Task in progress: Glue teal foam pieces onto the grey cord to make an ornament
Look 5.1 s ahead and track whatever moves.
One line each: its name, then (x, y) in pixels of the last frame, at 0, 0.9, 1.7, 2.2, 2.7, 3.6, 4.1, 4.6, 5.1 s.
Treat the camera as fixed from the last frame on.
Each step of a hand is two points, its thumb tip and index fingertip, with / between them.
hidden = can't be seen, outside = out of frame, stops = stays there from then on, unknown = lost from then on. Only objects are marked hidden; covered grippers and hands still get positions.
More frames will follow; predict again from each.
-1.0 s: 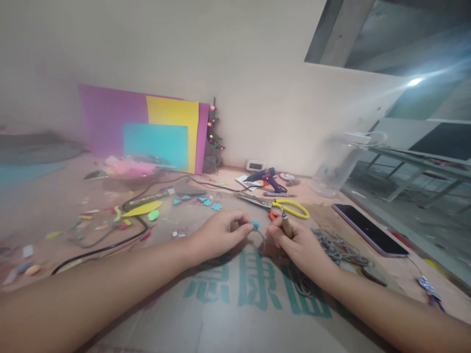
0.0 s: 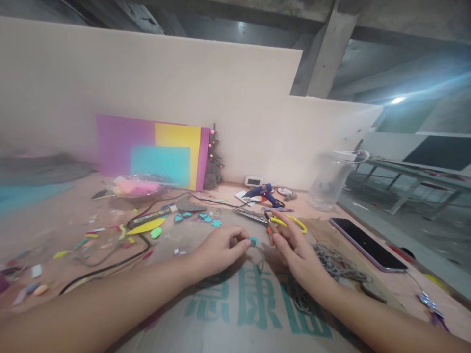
teal foam flower piece: (254, 241) (256, 246) (254, 240) (256, 242) (256, 243) (255, 241) (255, 242) (254, 242) (246, 226)
wooden-handled awl: (274, 230) (278, 243) (277, 238) (275, 241) (276, 242) (275, 242) (271, 248) (266, 255) (266, 255)
scissors with yellow and orange handles: (267, 221) (267, 221) (267, 221) (267, 221) (267, 221) (267, 221) (267, 221) (271, 223) (278, 219)
long grey cord bundle: (331, 265) (330, 264) (329, 264) (326, 264) (326, 264) (329, 265) (309, 296) (324, 284) (319, 283)
left hand: (249, 242)/(247, 249) (252, 246)/(248, 253) (252, 243)/(249, 252) (252, 247)/(250, 256) (252, 248)/(250, 257) (252, 247)/(248, 255) (251, 247)/(247, 255) (251, 246)/(246, 254) (245, 229)/(240, 240)

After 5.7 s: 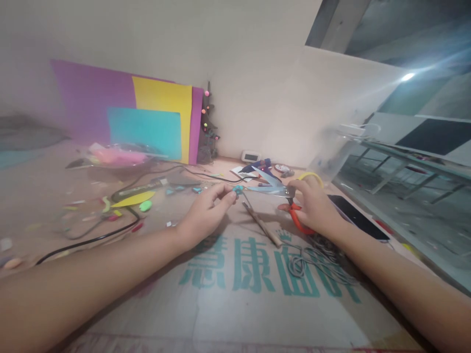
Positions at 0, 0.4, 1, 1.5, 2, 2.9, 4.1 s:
teal foam flower piece: (238, 189) (237, 188) (245, 202) (246, 204) (247, 205) (248, 207) (251, 214)
scissors with yellow and orange handles: (287, 193) (286, 197) (281, 205) (280, 207) (279, 207) (273, 202) (274, 206)
long grey cord bundle: (313, 256) (314, 257) (312, 260) (311, 261) (311, 261) (329, 245) (329, 245)
left hand: (234, 194)/(233, 202) (234, 192)/(232, 202) (243, 210)/(243, 213) (243, 216)/(246, 216) (241, 213)/(245, 214) (247, 210)/(242, 219) (247, 218)/(244, 226)
right hand: (281, 204)/(285, 187) (280, 207)/(283, 190) (274, 214)/(278, 197) (273, 214)/(278, 199) (274, 215)/(277, 200) (281, 209)/(275, 195) (253, 217)/(253, 220)

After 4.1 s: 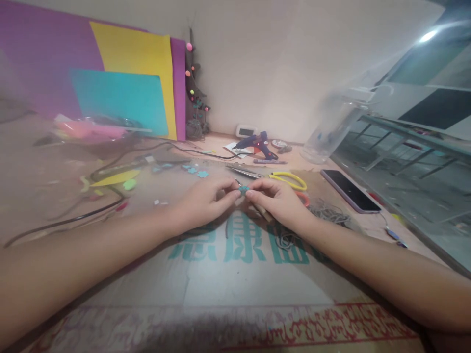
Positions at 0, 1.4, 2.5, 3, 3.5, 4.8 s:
short grey cord piece: (228, 221) (241, 209) (230, 232) (251, 194) (251, 207) (253, 206)
left hand: (240, 193)/(237, 201) (238, 184)/(235, 196) (237, 183)/(233, 188) (238, 186)/(235, 192) (242, 189)/(237, 198) (240, 190)/(238, 196)
right hand: (245, 192)/(246, 196) (248, 188)/(250, 193) (241, 226)/(237, 234) (257, 186)/(251, 187) (247, 192)/(247, 195) (253, 186)/(248, 190)

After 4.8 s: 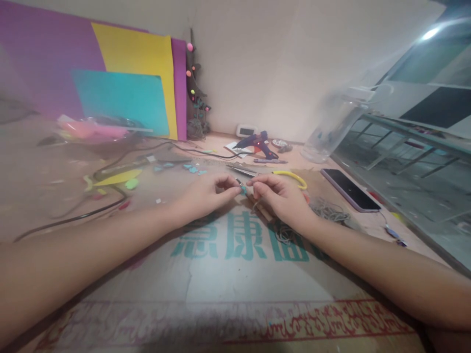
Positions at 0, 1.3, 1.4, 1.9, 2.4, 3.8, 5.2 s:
teal foam flower piece: (244, 190) (239, 184) (240, 184) (240, 185) (240, 184) (240, 183) (236, 180)
blue hot glue gun: (258, 142) (258, 142) (258, 142) (258, 142) (258, 142) (278, 133) (277, 186)
short grey cord piece: (254, 205) (234, 199) (234, 198) (234, 199) (232, 204) (232, 210) (232, 210)
left hand: (241, 189)/(239, 195) (238, 183)/(233, 190) (238, 183)/(233, 190) (240, 183)/(235, 190) (237, 184)/(234, 191) (235, 182)/(233, 190) (230, 181)/(228, 185)
right hand: (254, 185)/(249, 189) (279, 175)/(273, 175) (282, 183)/(278, 187) (270, 214)/(267, 222) (279, 203)/(248, 194) (267, 147)/(265, 150) (265, 191)/(276, 193)

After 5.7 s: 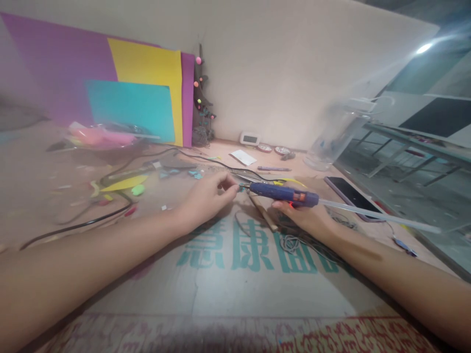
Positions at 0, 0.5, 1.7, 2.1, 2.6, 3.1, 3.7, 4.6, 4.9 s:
blue hot glue gun: (286, 194) (286, 194) (286, 194) (286, 192) (305, 161) (262, 151) stops
short grey cord piece: (238, 219) (238, 219) (238, 219) (238, 219) (238, 219) (238, 219) (238, 219) (240, 229) (264, 204)
right hand: (271, 200)/(282, 203) (271, 200)/(282, 203) (272, 199)/(284, 202) (272, 198)/(281, 199) (297, 165)/(284, 181) (262, 155)/(264, 158) (265, 158)/(267, 157) (251, 217)/(247, 224) (265, 192)/(258, 188)

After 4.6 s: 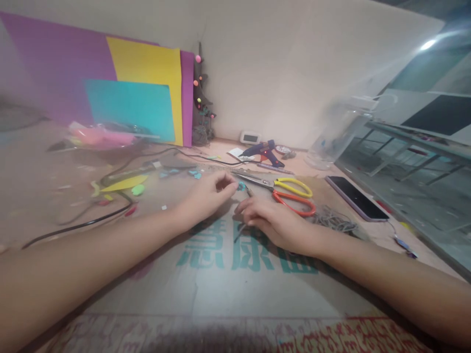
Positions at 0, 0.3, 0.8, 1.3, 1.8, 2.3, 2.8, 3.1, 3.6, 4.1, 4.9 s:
teal foam flower piece: (241, 186) (246, 195) (246, 202) stops
short grey cord piece: (240, 228) (265, 204) (260, 200) (259, 203) (261, 201) (262, 203) (259, 203) (256, 205) (255, 206) (258, 204) (254, 206)
left hand: (238, 185)/(235, 191) (243, 194)/(239, 200) (244, 201)/(242, 207) (243, 204)/(243, 210) (244, 204)/(241, 210) (245, 204)/(242, 211) (244, 204)/(242, 210) (244, 205)/(243, 210) (245, 205)/(243, 211) (245, 206)/(243, 211) (242, 203)/(242, 209)
right hand: (251, 217)/(248, 224) (266, 192)/(258, 188) (264, 191)/(260, 192) (263, 194)/(260, 195) (262, 192)/(260, 193) (264, 195)/(260, 197) (264, 195)/(254, 194) (261, 200)/(255, 202) (258, 201)/(253, 204) (254, 207)/(252, 202) (261, 201)/(258, 206)

